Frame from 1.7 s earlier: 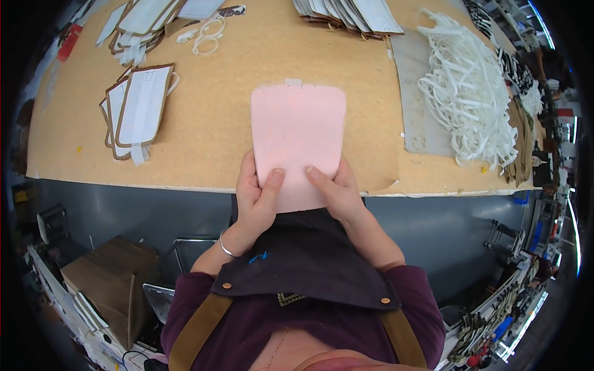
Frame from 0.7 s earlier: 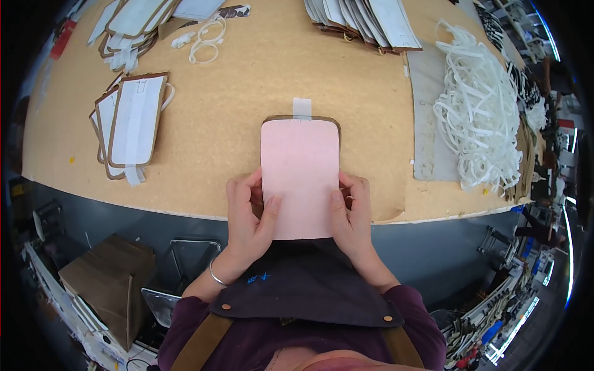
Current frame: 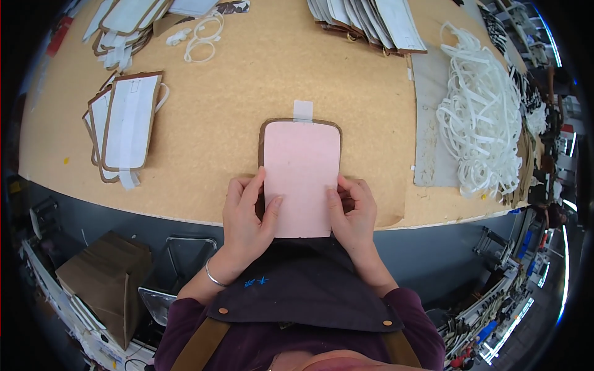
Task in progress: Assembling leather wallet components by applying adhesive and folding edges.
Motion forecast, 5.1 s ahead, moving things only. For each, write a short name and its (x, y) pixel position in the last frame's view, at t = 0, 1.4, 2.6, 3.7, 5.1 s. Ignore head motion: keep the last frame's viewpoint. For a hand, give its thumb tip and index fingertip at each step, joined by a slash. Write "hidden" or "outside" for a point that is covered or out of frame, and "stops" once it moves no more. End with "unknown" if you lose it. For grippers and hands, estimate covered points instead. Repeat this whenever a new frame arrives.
pink template card: (301, 178) (302, 173) (300, 171) (303, 171) (305, 194)
brown leather panel with white lining and tab: (300, 174) (300, 172) (299, 169) (303, 165) (304, 189)
left hand: (277, 199)/(263, 171) (262, 179)/(265, 164) (276, 191)/(264, 164) (310, 191)/(310, 174) (294, 156)/(296, 130)
right hand: (330, 191)/(337, 178) (332, 178)/(338, 169) (329, 179)/(333, 169) (302, 101)/(312, 94) (326, 159)/(331, 131)

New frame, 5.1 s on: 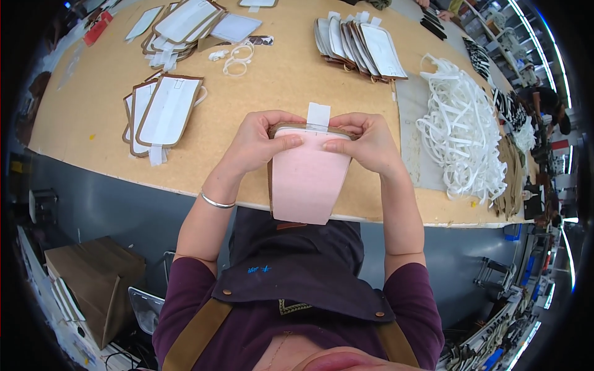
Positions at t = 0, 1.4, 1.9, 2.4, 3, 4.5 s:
pink template card: (308, 174) (324, 146) (293, 124) (290, 121) (316, 134) (297, 154)
brown leather panel with white lining and tab: (308, 171) (320, 143) (293, 123) (291, 119) (314, 131) (298, 150)
left hand: (302, 140)/(304, 124) (305, 176)/(306, 158) (276, 154)/(277, 138) (273, 155)/(273, 139) (297, 167)/(296, 156) (288, 156)/(288, 131)
right hand: (326, 146)/(329, 128) (353, 109)/(356, 101) (315, 162)/(317, 147) (316, 164)/(319, 151) (327, 162)/(334, 139) (326, 155)/(327, 139)

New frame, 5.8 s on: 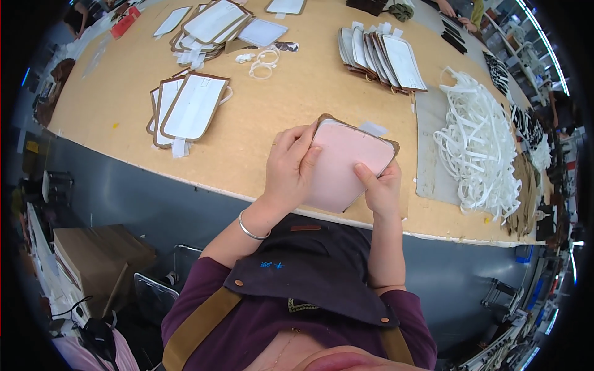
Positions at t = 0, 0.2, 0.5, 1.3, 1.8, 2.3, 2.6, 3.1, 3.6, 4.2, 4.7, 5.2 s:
pink template card: (342, 165) (341, 169) (337, 174) (332, 189) (332, 193) (333, 194) (334, 194) (344, 167) hidden hidden hidden hidden
brown leather panel with white lining and tab: (343, 161) (342, 166) (338, 171) (332, 185) (332, 189) (333, 191) (334, 191) (344, 163) (388, 165) (376, 192) (370, 189) (364, 194)
left hand: (321, 148)/(312, 119) (319, 150)/(316, 127) (315, 156)/(314, 131) (311, 174)/(314, 152) (310, 181)/(315, 160) (309, 189)/(316, 167) (311, 193)/(326, 168) (331, 185)/(335, 148) (355, 177)/(362, 138) (353, 192)/(358, 179) (344, 182)/(348, 170) (338, 179)/(340, 174)
right hand: (356, 164)/(362, 145) (357, 168)/(363, 148) (355, 173)/(360, 150) (355, 183)/(354, 160) (353, 186)/(352, 162) (352, 189)/(350, 165) (353, 190)/(352, 167) (357, 165)/(365, 130) (401, 175)/(410, 161) (384, 200)/(390, 187) (378, 198)/(392, 175) (373, 198)/(379, 183)

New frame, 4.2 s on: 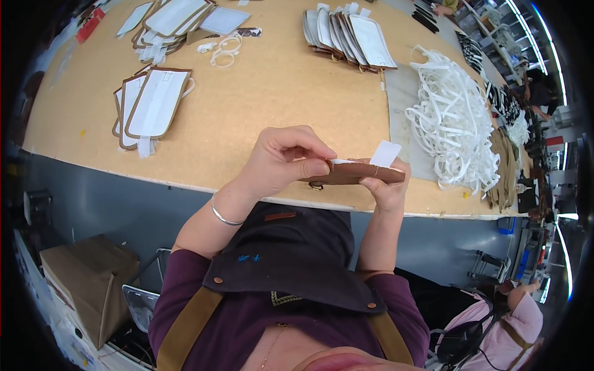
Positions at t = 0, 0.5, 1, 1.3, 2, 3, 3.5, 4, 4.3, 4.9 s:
brown leather panel with white lining and tab: (348, 173) (341, 170) (335, 176) (330, 170) (327, 172) (337, 162) (345, 169) (352, 173) (351, 172) (341, 170)
left hand: (323, 175)/(327, 161) (312, 165)/(315, 153) (305, 163)/(307, 157) (303, 162)/(308, 153) (299, 161)/(305, 148) (331, 169)/(331, 157) (328, 174)/(330, 160) (338, 178)/(341, 163) (335, 177)/(338, 163) (327, 173)/(329, 158)
right hand: (358, 181)/(363, 166) (351, 179)/(363, 155) (345, 179)/(351, 163) (343, 175)/(349, 160) (338, 176)/(344, 161) (344, 175)/(349, 156) (368, 164)/(363, 156) (368, 163)/(372, 164) (368, 161)/(372, 161) (361, 161)/(361, 161)

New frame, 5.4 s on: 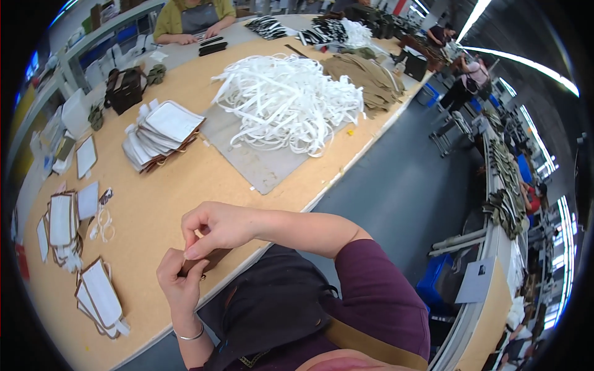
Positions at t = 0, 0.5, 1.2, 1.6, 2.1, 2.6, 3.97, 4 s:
brown leather panel with white lining and tab: (204, 260) (214, 242) (209, 236) (207, 244) stops
left hand: (207, 261)/(197, 258) (196, 266)/(203, 251) (169, 234)/(183, 229) (170, 243)/(184, 240) (170, 246)/(178, 243) (179, 251)/(177, 242) (181, 251)/(183, 237) (182, 250)/(184, 236)
right hand: (188, 257)/(191, 253) (213, 212)/(203, 191) (225, 193)/(216, 205) (223, 198)/(221, 214) (212, 222)/(207, 211) (206, 223)/(201, 216) (215, 215)/(212, 203) (215, 220)/(213, 201)

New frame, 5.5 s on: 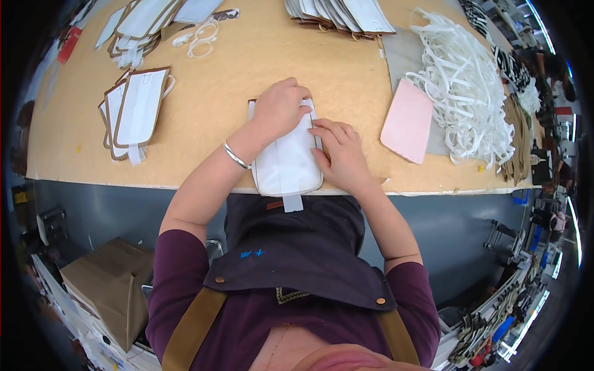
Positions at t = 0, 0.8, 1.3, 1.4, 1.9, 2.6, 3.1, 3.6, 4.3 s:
brown leather panel with white lining and tab: (285, 151) (284, 151) (285, 151) (284, 151) (288, 147) (288, 149) (301, 159) (303, 162) (301, 163)
left hand: (306, 109)/(304, 101) (306, 107)/(304, 106) (304, 101)/(302, 99) (303, 97)/(302, 93) (249, 138)/(247, 127) (266, 173)/(261, 154) (278, 179)/(266, 152) (285, 183)/(277, 156) (287, 197)/(276, 165)
right hand: (318, 152)/(315, 134) (315, 153)/(313, 135) (317, 153)/(313, 135) (316, 153)/(312, 135) (317, 142)/(314, 126) (266, 125)/(268, 123) (288, 119)/(291, 114) (294, 134)/(296, 128) (288, 145)/(290, 140)

